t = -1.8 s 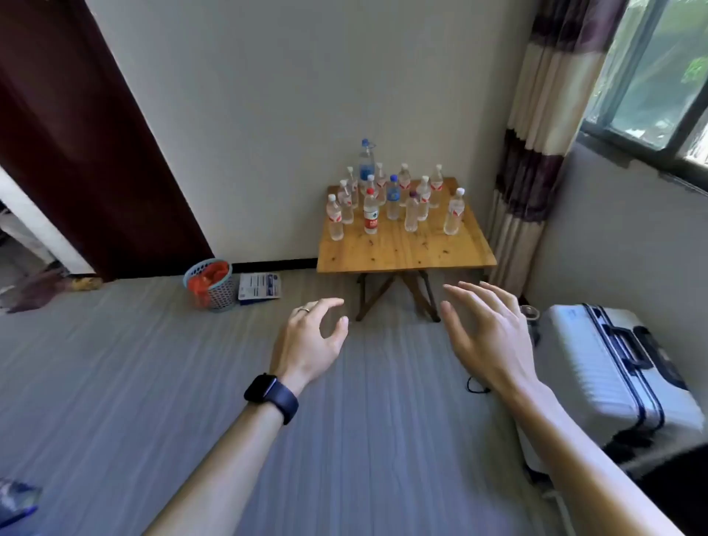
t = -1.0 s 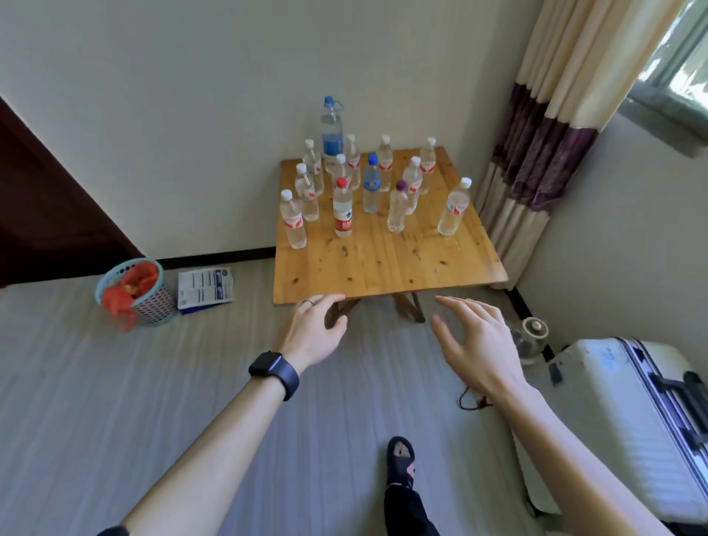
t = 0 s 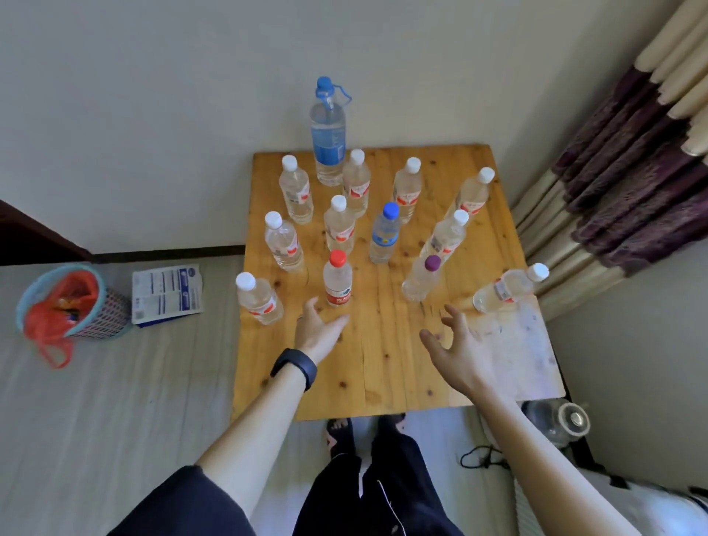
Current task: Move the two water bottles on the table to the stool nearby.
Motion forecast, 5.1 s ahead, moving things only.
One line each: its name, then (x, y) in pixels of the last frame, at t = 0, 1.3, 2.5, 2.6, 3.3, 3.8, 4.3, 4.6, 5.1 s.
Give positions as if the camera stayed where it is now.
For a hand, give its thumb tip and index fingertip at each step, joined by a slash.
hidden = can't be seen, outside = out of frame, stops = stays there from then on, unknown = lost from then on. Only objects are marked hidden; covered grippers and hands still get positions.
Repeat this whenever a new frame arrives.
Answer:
red-capped water bottle: (337, 280) (358, 328) (417, 280) (470, 278) outside hidden hidden hidden hidden
purple-capped clear bottle: (421, 279) (402, 331) (495, 334) (544, 361) hidden hidden hidden hidden hidden
left hand: (349, 312)/(317, 296) (377, 331)/(362, 305) (445, 297)/(432, 270) (501, 305)/(489, 272) unknown
right hand: (423, 331)/(446, 309) (388, 328)/(409, 309) (476, 335)/(512, 313) (526, 359)/(572, 344) unknown

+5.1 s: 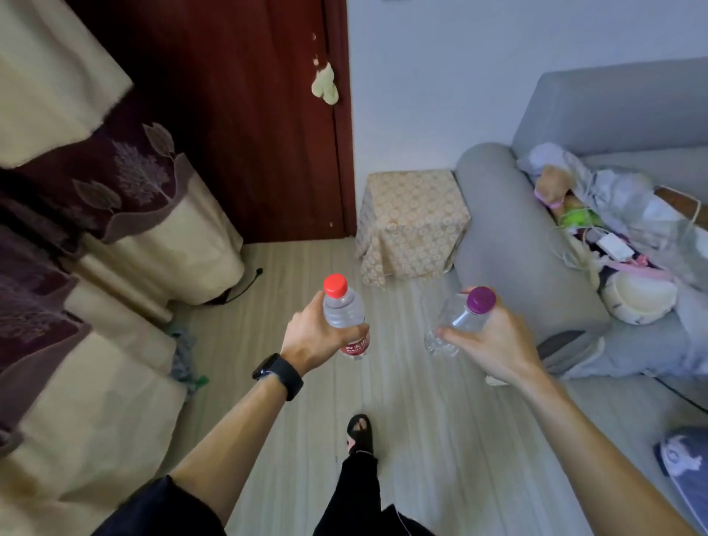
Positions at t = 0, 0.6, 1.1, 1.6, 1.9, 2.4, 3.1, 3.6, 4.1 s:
red-capped water bottle: (346, 316) (393, 149) (416, 118) (417, 123) (414, 136) (418, 153) (430, 131) (443, 118) (443, 119)
purple-capped clear bottle: (459, 322) (459, 191) (462, 151) (453, 148) (448, 161) (441, 181) (449, 160) (452, 141) (450, 142)
left hand: (367, 325)/(347, 303) (402, 189)/(391, 182) (420, 158)/(409, 161) (422, 157)/(412, 157) (420, 166)/(411, 165) (424, 179)/(413, 173) (434, 158)/(425, 155) (449, 140)/(439, 136) (443, 149)/(433, 138)
right hand: (436, 331)/(459, 306) (443, 193)/(459, 186) (451, 153)/(462, 148) (443, 151)/(450, 150) (441, 163)/(446, 159) (435, 185)/(442, 178) (447, 159)/(447, 158) (447, 140)/(451, 139) (446, 139)/(449, 148)

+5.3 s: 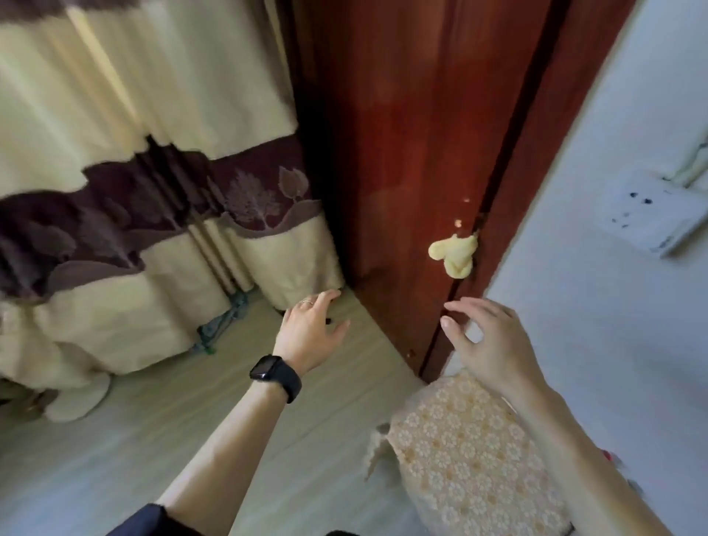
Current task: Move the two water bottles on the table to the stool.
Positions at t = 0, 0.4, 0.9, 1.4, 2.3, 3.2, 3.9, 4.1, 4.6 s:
left hand: (346, 321)/(336, 293) outside unknown
right hand: (447, 321)/(445, 308) outside/(5, 401) outside unknown

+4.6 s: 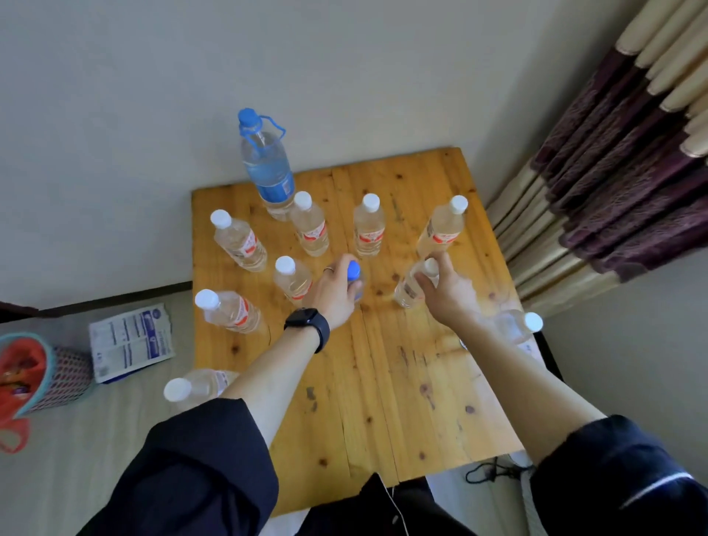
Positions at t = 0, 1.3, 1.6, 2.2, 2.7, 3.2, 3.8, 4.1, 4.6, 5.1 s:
small blue-capped water bottle: (353, 281) (352, 385) (355, 371) (446, 394) outside hidden hidden hidden hidden hidden
white-capped water bottle: (415, 284) (400, 386) (400, 383) (540, 510) outside hidden hidden hidden hidden hidden
left hand: (356, 279)/(353, 264) (373, 407)/(337, 354) (372, 389)/(359, 365) (487, 434)/(473, 389) outside unknown
right hand: (421, 273)/(429, 262) (379, 399)/(406, 359) (378, 391)/(402, 372) (579, 524)/(562, 529) unknown

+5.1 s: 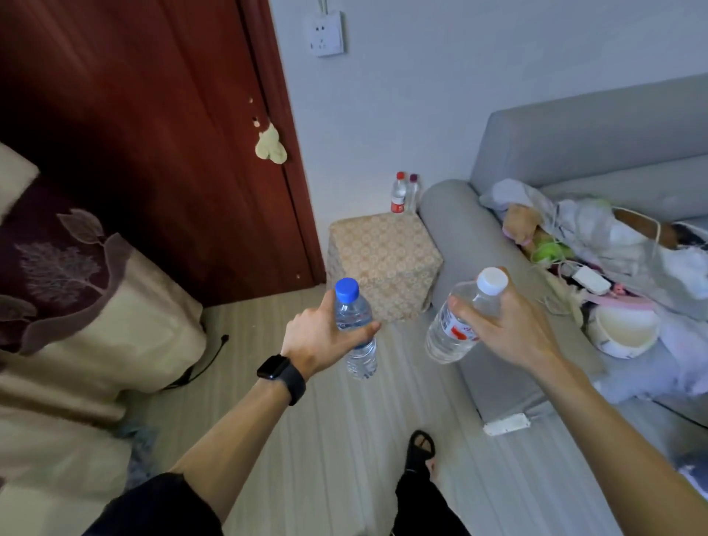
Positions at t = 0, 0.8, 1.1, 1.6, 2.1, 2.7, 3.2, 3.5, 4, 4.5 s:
small blue-capped water bottle: (355, 328) (367, 187) (381, 171) (396, 202) (399, 213) (403, 201) stops
white-capped water bottle: (465, 316) (429, 180) (433, 163) (428, 189) (422, 209) (423, 200) (417, 187) stops
left hand: (377, 322)/(342, 307) (378, 181)/(361, 181) (392, 167)/(377, 166) (410, 198)/(394, 199) (412, 213)/(393, 204) (412, 200)/(400, 198) (411, 200)/(398, 193) (411, 197)/(401, 192) (408, 204)/(396, 199) (411, 201)/(399, 199)
right hand: (450, 302)/(480, 294) (421, 171)/(433, 176) (424, 162)/(434, 160) (421, 191)/(427, 188) (414, 209)/(422, 207) (417, 202)/(421, 200) (411, 188)/(414, 188) (411, 190)/(414, 186) (411, 192)/(415, 184) (412, 193)/(416, 190)

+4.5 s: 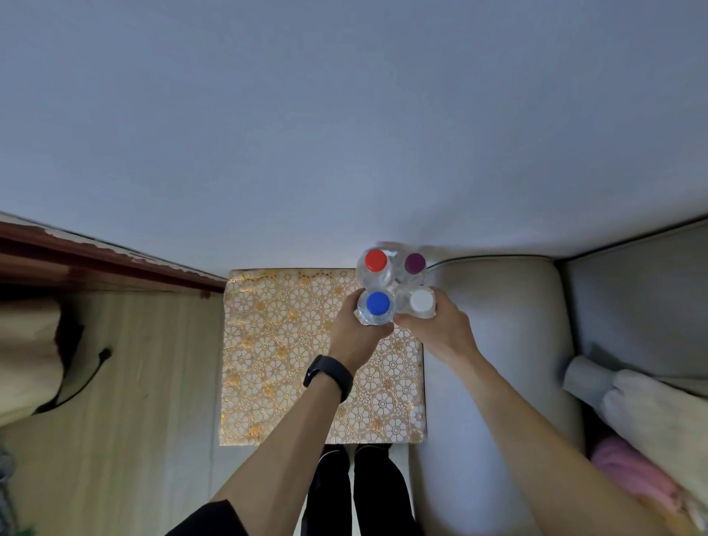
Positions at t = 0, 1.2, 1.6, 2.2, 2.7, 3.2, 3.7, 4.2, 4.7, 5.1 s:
small blue-capped water bottle: (376, 306) (366, 325) (366, 325) hidden hidden hidden hidden hidden hidden hidden
left hand: (390, 326)/(369, 294) (17, 458)/outside unknown
right hand: (394, 316)/(413, 293) outside/(138, 462) unknown

